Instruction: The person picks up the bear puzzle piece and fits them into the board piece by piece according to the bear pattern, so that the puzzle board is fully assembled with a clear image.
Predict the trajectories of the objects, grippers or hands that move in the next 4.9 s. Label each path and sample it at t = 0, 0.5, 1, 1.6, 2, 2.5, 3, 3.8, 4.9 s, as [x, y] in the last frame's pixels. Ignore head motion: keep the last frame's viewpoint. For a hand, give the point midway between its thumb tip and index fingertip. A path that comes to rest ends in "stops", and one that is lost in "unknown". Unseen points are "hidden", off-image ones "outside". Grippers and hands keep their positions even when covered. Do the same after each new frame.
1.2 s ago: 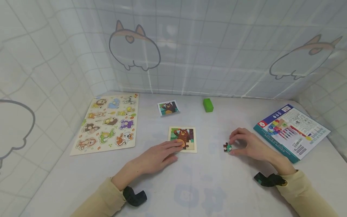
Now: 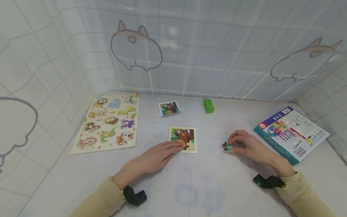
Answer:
small green and brown jigsaw piece: [227, 146] [213, 141] [198, 140] [192, 144] stops
left hand: [174, 153] [174, 152] [174, 152] [174, 153] [175, 153] [176, 153] [179, 156] [182, 158] [182, 159]
right hand: [225, 149] [212, 144] [197, 144] [190, 146] [189, 147] stops

